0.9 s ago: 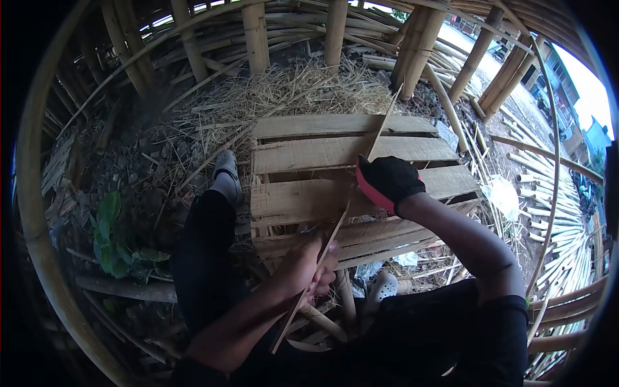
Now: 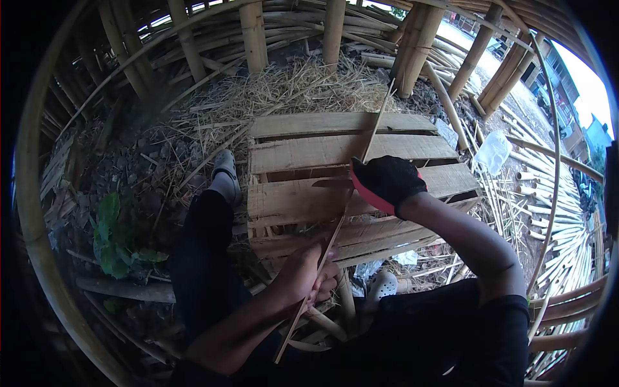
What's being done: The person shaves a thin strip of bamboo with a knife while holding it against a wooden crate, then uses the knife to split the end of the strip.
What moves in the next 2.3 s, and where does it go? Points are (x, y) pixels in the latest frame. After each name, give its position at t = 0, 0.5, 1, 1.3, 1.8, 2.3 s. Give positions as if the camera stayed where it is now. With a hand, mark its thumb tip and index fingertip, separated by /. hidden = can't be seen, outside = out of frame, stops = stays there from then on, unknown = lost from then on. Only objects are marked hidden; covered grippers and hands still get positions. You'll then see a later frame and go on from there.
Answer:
knife: (344, 184) (349, 181) (343, 187) (353, 172) (338, 192) (337, 189)
right hand: (357, 155)/(373, 178) (357, 160)/(371, 174) (353, 176)/(368, 193) (360, 157)/(370, 184) (355, 182)/(359, 179) (339, 174)/(353, 201)

